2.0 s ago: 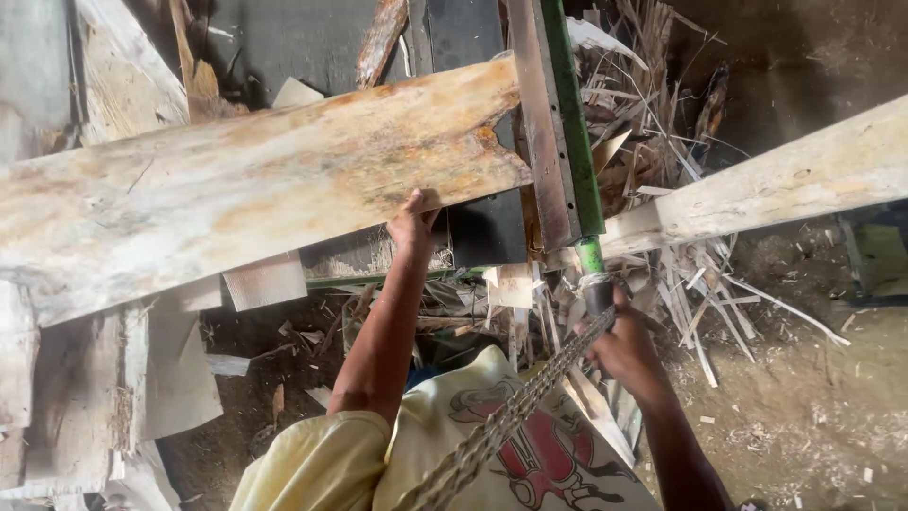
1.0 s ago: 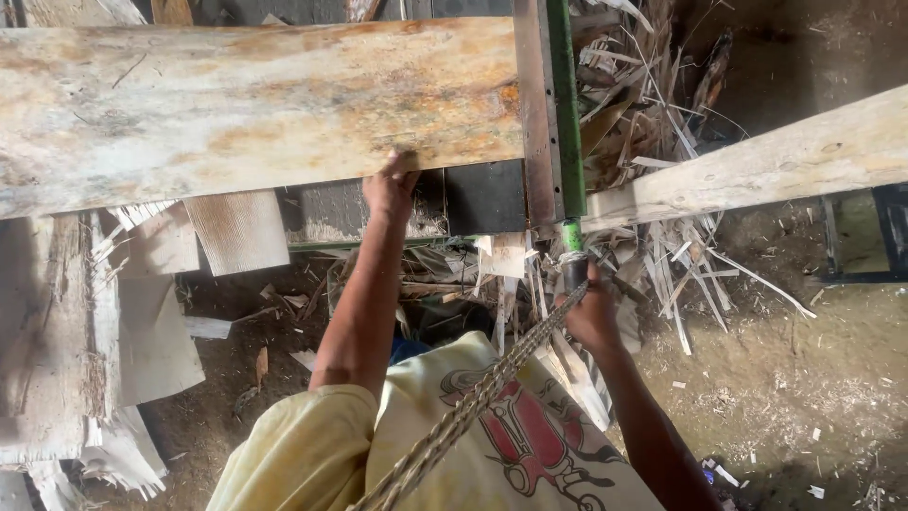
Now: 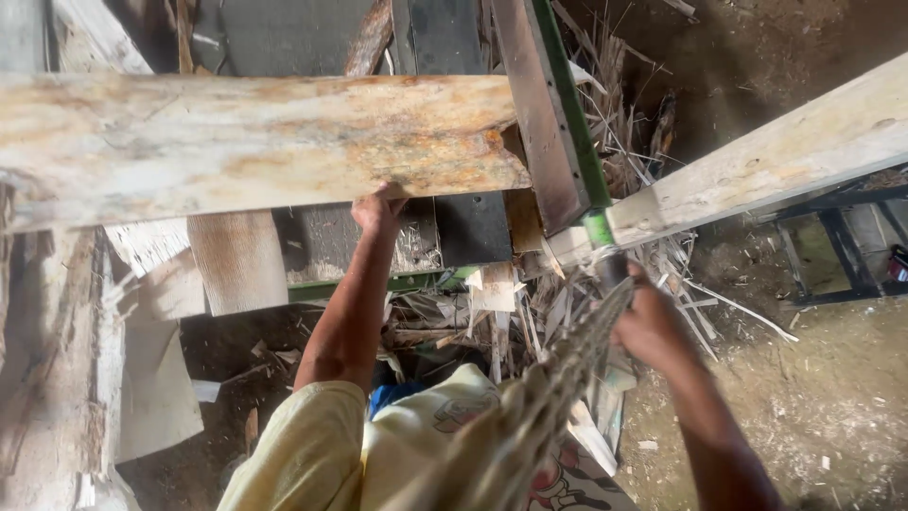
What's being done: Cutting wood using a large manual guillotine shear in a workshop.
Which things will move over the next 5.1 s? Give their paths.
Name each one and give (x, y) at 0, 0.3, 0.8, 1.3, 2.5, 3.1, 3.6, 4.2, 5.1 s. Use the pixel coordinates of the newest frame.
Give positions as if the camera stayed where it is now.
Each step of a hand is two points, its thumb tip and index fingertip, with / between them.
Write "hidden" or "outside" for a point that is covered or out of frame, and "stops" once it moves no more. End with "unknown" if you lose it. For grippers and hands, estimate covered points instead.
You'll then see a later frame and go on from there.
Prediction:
wide long veneer sheet with orange stains: (263, 145) (256, 146) (201, 160) (202, 247) outside hidden hidden hidden hidden
narrow orange-tinted veneer strip: (186, 43) (186, 43) (186, 43) (186, 43) (186, 43) (186, 43) (226, 214) (412, 195) (455, 138)
green guillotine shear blade lever: (556, 114) (525, 133) (528, 115) (498, 81) (498, 81) (498, 81) (498, 81) (498, 81) (507, 148)
left hand: (386, 182)/(374, 184) (389, 184)/(387, 185) (360, 205)/(358, 200) (279, 322)/(270, 313) outside (170, 369)/(171, 356) (210, 319)/(208, 304) (394, 300)/(397, 294) (459, 222)/(432, 182)
right hand: (615, 306)/(615, 264) (553, 319)/(564, 294) (576, 315)/(571, 302) (492, 312)/(486, 302) outside (289, 418)/(289, 401) (342, 356)/(339, 345) (458, 310)/(453, 296) (534, 327)/(542, 301)

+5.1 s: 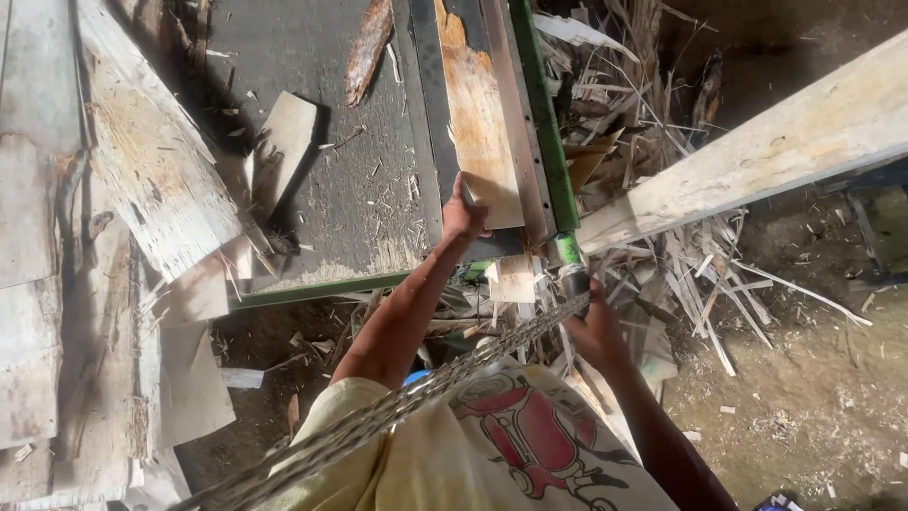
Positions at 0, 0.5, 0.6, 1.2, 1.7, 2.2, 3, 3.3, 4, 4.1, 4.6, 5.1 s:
narrow orange-tinted veneer strip: (480, 125) (482, 133) (481, 135) (483, 146) (457, 147) (431, 201) (429, 155) (398, 153) (373, 133) (362, 116) (460, 130) (474, 129)
green guillotine shear blade lever: (531, 128) (550, 115) (544, 118) (550, 132) (529, 144) (531, 128) (535, 123) (512, 138) (521, 114) (522, 116) (533, 121) (514, 128)
left hand: (486, 208)/(457, 169) (486, 208)/(455, 172) (487, 208)/(455, 173) (485, 211)/(453, 177) (452, 225)/(433, 192) (350, 242)/(356, 228) (348, 142)/(349, 138) (331, 174)/(331, 166) (352, 194)/(355, 208) (345, 185)/(352, 199) (459, 181)/(436, 155) (468, 181)/(453, 148)
right hand: (566, 311)/(575, 284) (592, 290)/(609, 261) (585, 297)/(600, 263) (582, 301)/(602, 265) (563, 311)/(574, 283) (569, 286)/(583, 262) (583, 285)/(587, 269) (539, 308)/(556, 288) (556, 296)/(574, 286) (560, 299)/(573, 282) (566, 300)/(575, 273) (546, 298)/(559, 277)

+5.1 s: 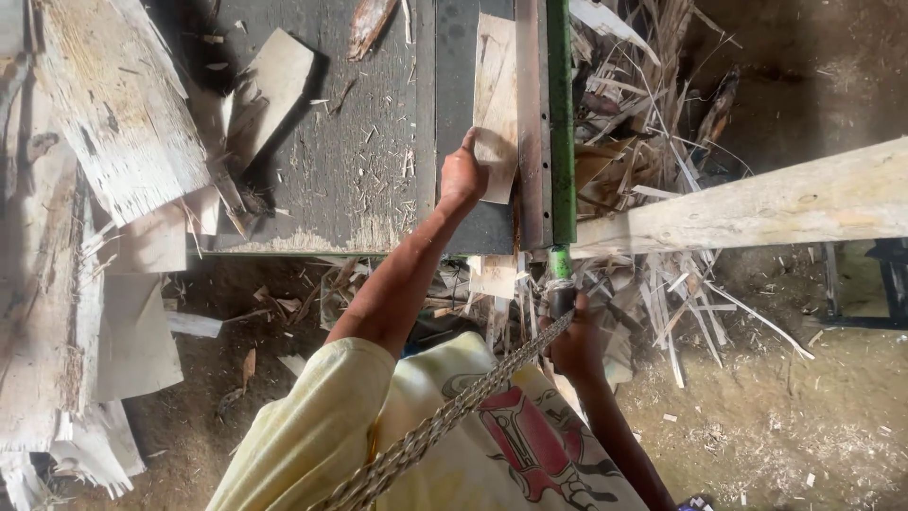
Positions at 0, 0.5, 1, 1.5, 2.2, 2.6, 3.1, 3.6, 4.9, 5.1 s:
narrow orange-tinted veneer strip: (497, 106) (491, 104) (496, 98) (482, 98) (487, 85) (483, 96) (473, 108) (360, 124) hidden hidden
green guillotine shear blade lever: (548, 125) (545, 131) (569, 117) (535, 114) (540, 115) (546, 120) (528, 126) (544, 106) hidden (413, 77)
left hand: (481, 167)/(470, 126) (480, 162)/(463, 122) (480, 162)/(463, 122) (481, 165)/(455, 126) (486, 142)/(477, 138) (487, 148)/(476, 141) (487, 157)/(480, 154) (384, 160)/(372, 163) (260, 303)/(261, 284) (360, 377)/(366, 355)
right hand: (544, 315)/(561, 294) (546, 312)/(564, 290) (583, 328)/(595, 301) (521, 313)/(534, 291) (526, 316)/(537, 299) (553, 317)/(561, 301) (527, 308)/(542, 293) (540, 303)/(556, 286) unknown

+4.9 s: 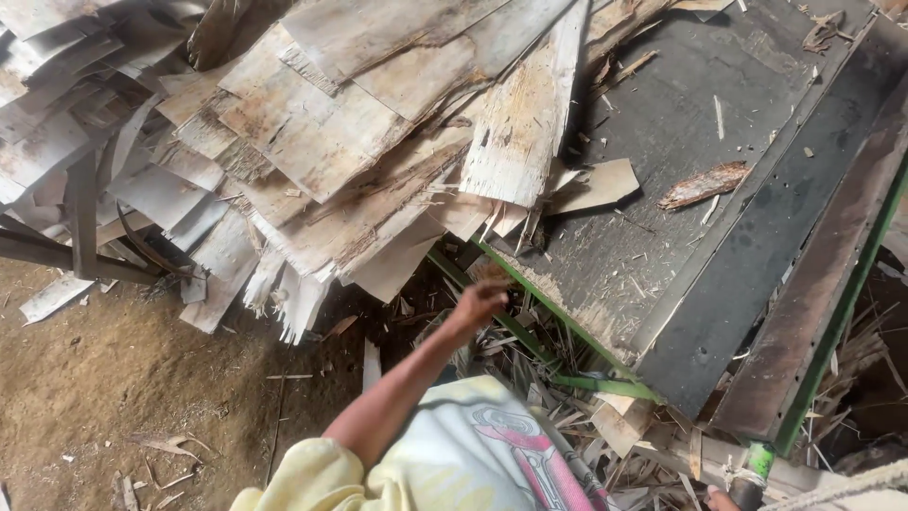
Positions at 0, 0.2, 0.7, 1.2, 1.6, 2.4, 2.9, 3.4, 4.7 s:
large ragged veneer sheet with deep notch: (383, 28) (383, 28) (383, 28) (383, 28) outside outside (421, 136) (456, 110) (391, 202)
green guillotine shear blade lever: hidden (823, 269) (737, 335) stops
left hand: (504, 294)/(503, 282) (492, 402)/(500, 390) (444, 340)/(448, 331) (362, 125)/(345, 115) (352, 63)/(306, 47) (355, 80)/(356, 88) (354, 225)/(360, 228) (349, 204)/(357, 206) (203, 208)/(205, 201)

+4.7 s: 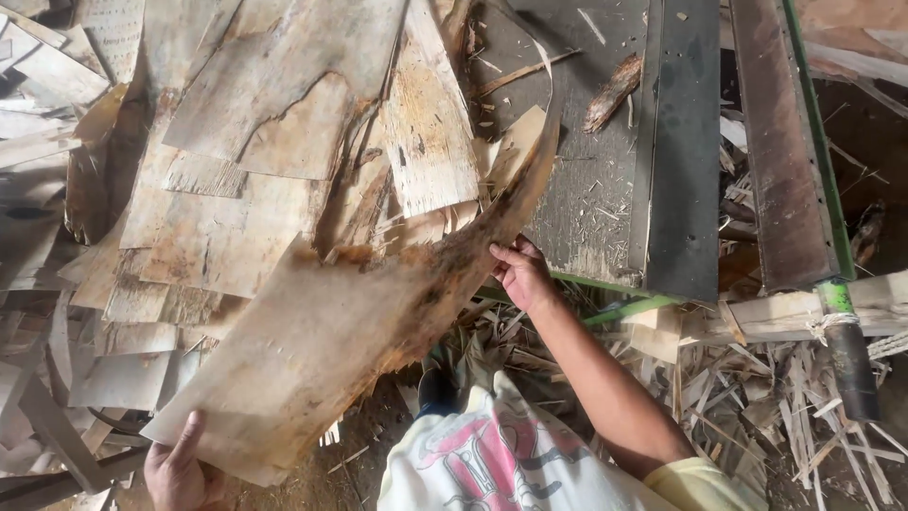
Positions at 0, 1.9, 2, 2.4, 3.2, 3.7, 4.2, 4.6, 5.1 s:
large ragged veneer sheet with deep notch: (376, 305) (352, 312) (359, 313) (393, 296) (409, 273) (412, 275) (413, 277) (422, 268) (392, 281)
right hand: (496, 246)/(497, 234) (467, 291)/(474, 283) (479, 299)/(487, 290) (519, 285)/(540, 279) (520, 280)/(541, 266) (517, 284)/(544, 270) (525, 283)/(543, 275) (533, 285)/(550, 276) (503, 284)/(534, 268)

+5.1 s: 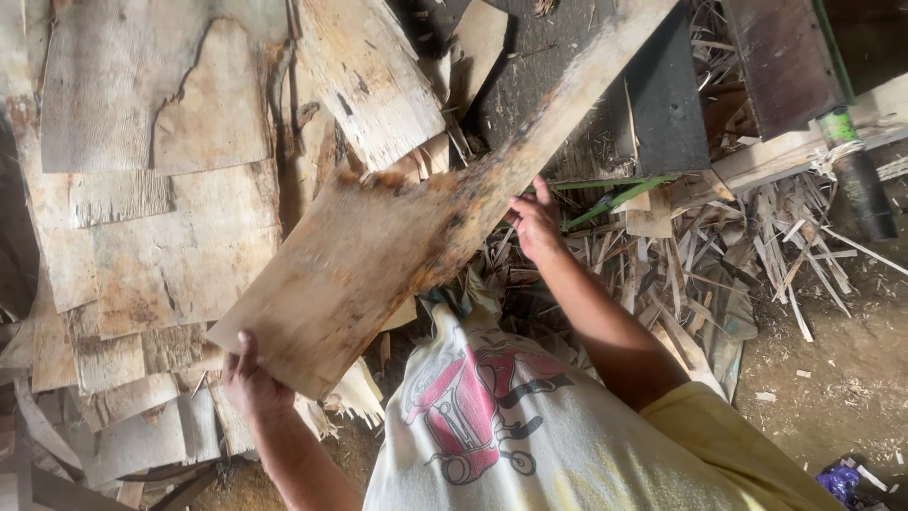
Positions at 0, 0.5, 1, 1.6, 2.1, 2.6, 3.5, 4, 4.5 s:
large ragged veneer sheet with deep notch: (404, 227) (418, 249) (530, 193) (661, 192) (624, 203) (627, 162) (613, 185) (617, 173) (699, 157)
green guillotine shear blade lever: (787, 60) (787, 60) (787, 60) (787, 60) (787, 60) (787, 60) (787, 60) (787, 60) (831, 5)
left hand: (243, 332)/(240, 324) (315, 392)/(314, 371) (511, 326)/(506, 285) (631, 340)/(614, 301) (601, 318)/(591, 295) (610, 293)/(598, 264) (582, 255)/(574, 241) (588, 256)/(579, 226) (680, 256)/(659, 219)
right hand: (511, 199)/(537, 172) (513, 172)/(531, 139) (579, 219)/(583, 206) (683, 271)/(695, 230) (660, 284)/(651, 260) (665, 271)/(666, 240) (660, 273)/(661, 242) (820, 227)/(788, 217) (864, 222)/(832, 179)

